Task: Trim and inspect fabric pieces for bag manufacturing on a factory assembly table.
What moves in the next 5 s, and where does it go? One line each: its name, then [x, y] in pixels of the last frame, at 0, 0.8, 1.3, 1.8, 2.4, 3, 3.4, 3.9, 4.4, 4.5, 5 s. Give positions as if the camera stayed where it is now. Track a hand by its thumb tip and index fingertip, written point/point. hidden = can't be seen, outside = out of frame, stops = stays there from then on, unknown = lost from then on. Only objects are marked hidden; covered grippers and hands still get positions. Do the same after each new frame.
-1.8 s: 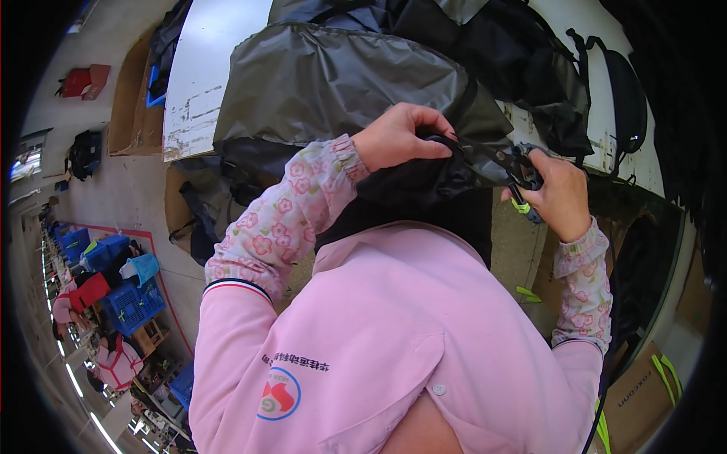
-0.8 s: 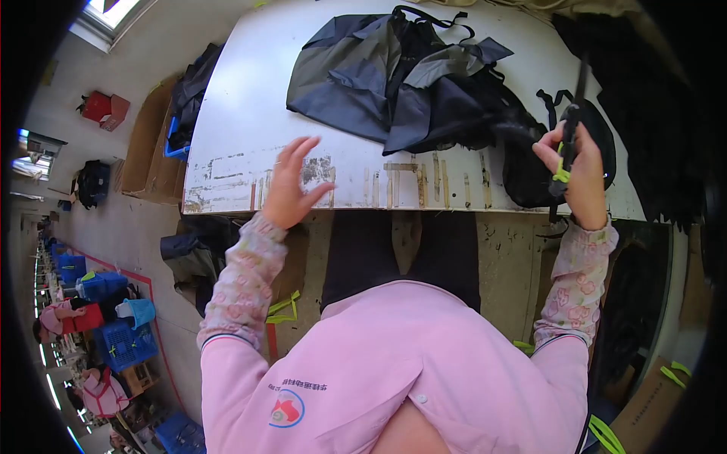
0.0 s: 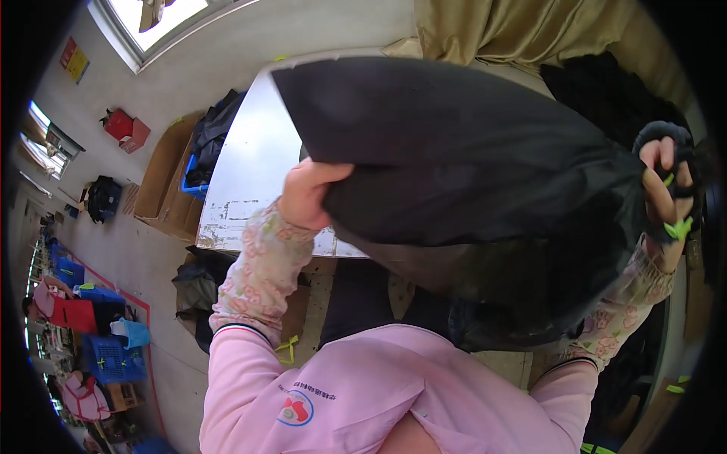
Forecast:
black scissors with neon ribbon: [679, 159] [480, 215] [477, 209] [482, 204] [401, 221] [398, 231] [398, 232] [446, 221] [443, 287] [441, 288] [491, 278]
olive and black fabric bag piece: [477, 193] [377, 232] [369, 231] [383, 254] [358, 256] [359, 262] [358, 265] [374, 249] [380, 227] [370, 220] [376, 229]
left hand: [343, 166]/[369, 159] [331, 229]/[331, 215] [324, 232]/[318, 226] [348, 234]/[348, 225] [352, 243]/[356, 229] [356, 251]/[363, 225] [356, 251]/[364, 224] [342, 206]/[345, 181] [372, 201]/[373, 189] [377, 257]/[379, 245] [372, 272]/[379, 260]
right hand: [642, 178]/[655, 164] [466, 233]/[474, 218] [466, 226]/[474, 215] [479, 200]/[482, 181] [415, 243]/[423, 208] [405, 257]/[421, 223] [406, 259]/[422, 226] [433, 244]/[455, 229] [427, 303]/[446, 291] [424, 303]/[442, 292] [474, 292]/[485, 288]

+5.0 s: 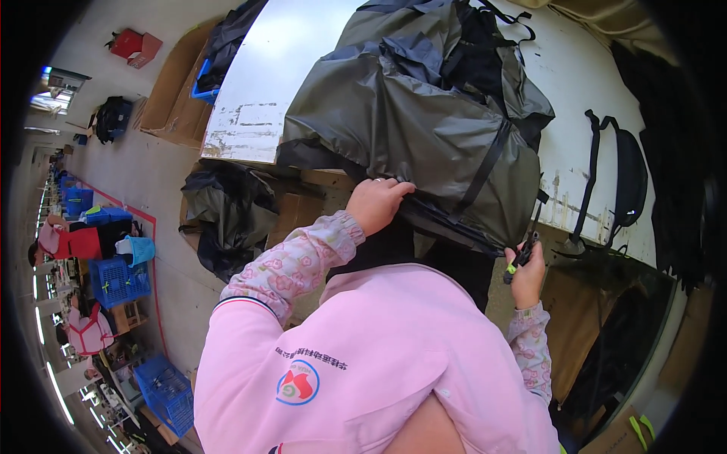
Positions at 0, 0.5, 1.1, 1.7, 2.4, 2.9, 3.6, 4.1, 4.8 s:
black scissors with neon ribbon: [528, 242] [534, 246] [498, 216] [543, 211] [525, 215] [529, 205] [510, 216] [533, 121] [542, 114]
olive and black fabric bag piece: [415, 153] [431, 156] [432, 158] [423, 157] [430, 161] [406, 165] [396, 163] [211, 213] [201, 205]
olive and black fabric bag piece: [454, 45] [454, 45] [454, 45] [454, 45] [454, 45] [454, 45] [454, 45] [454, 45] [437, 44]
left hand: [400, 202]/[411, 190] [456, 210]/[461, 207] [468, 192]/[472, 182] [477, 199]/[483, 183] [483, 207]/[490, 192] [488, 215]/[494, 202] [328, 186]/[325, 184] [162, 255]/[165, 261] [418, 102]/[427, 78]
right hand: [506, 252]/[519, 250] [520, 254]/[534, 255] [493, 219]/[500, 206] [522, 228]/[553, 217] [527, 236]/[552, 223] [504, 229]/[524, 219] [493, 230]/[506, 221] [522, 132]/[537, 124] [533, 130]/[546, 122]

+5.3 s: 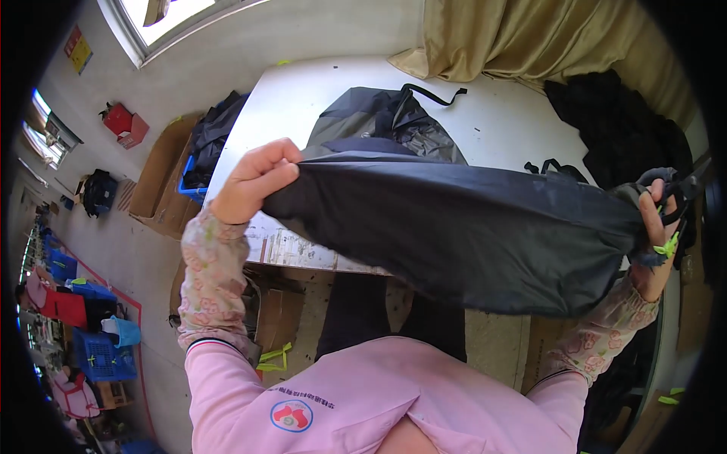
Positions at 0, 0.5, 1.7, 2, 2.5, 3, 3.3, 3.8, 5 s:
black scissors with neon ribbon: [676, 199] [516, 197] [497, 222] [434, 233] [411, 236] [444, 233] [468, 264] [452, 276] [460, 264]
olive and black fabric bag piece: [454, 227] [389, 250] [393, 268] [382, 267] [377, 271] [386, 265] [386, 220] [380, 219] [376, 232]
left hand: [298, 168]/[298, 172] [330, 209]/[327, 198] [350, 248]/[352, 241] [356, 246]/[355, 242] [364, 250]/[364, 244] [357, 237]/[358, 233] [312, 150]/[309, 146] [387, 265]/[400, 251] [404, 261]/[411, 251]
right hand: [641, 197]/[649, 194] [502, 212]/[514, 207] [486, 238]/[496, 229] [434, 254]/[455, 226] [415, 266]/[435, 233] [431, 259]/[458, 241] [448, 286]/[473, 275] [432, 288]/[448, 286] [467, 277]/[481, 263]

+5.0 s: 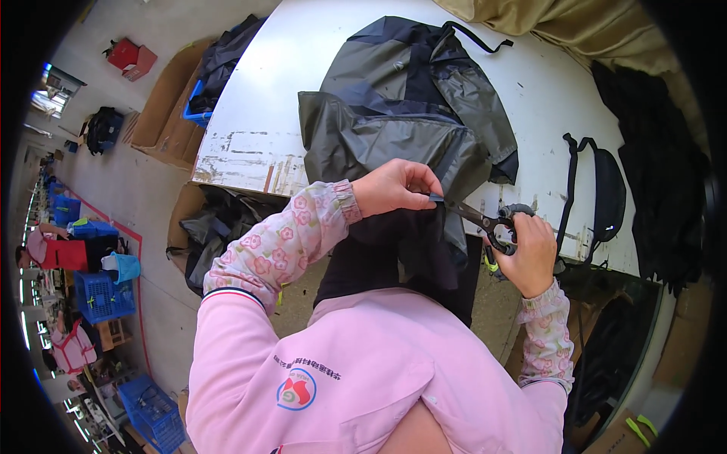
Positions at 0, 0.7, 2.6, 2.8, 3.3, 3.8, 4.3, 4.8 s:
black scissors with neon ribbon: [491, 224] [480, 226] [486, 225] [484, 231] [484, 234] [510, 166] [508, 140] [650, 243]
olive and black fabric bag piece: [403, 170] [405, 172] [399, 171] [394, 176] [382, 173] [232, 209] [197, 241] [197, 241]
olive and black fabric bag piece: [418, 77] [418, 77] [418, 77] [418, 77] [418, 77] [418, 77] [418, 77] [504, 189]
left hand: [431, 208]/[439, 198] [434, 217]/[444, 206] [304, 201]/[300, 210] [334, 206]/[337, 218] [349, 207]/[339, 205] [144, 243]/[145, 249] [291, 179]/[291, 158] [364, 211]/[362, 208]
right hand: [495, 240]/[514, 228] [486, 248]/[507, 234] [467, 236]/[477, 231] [468, 237]/[478, 232] [471, 240]/[483, 238] [490, 177]/[503, 172] [503, 158]/[511, 151] [631, 250]/[635, 230]

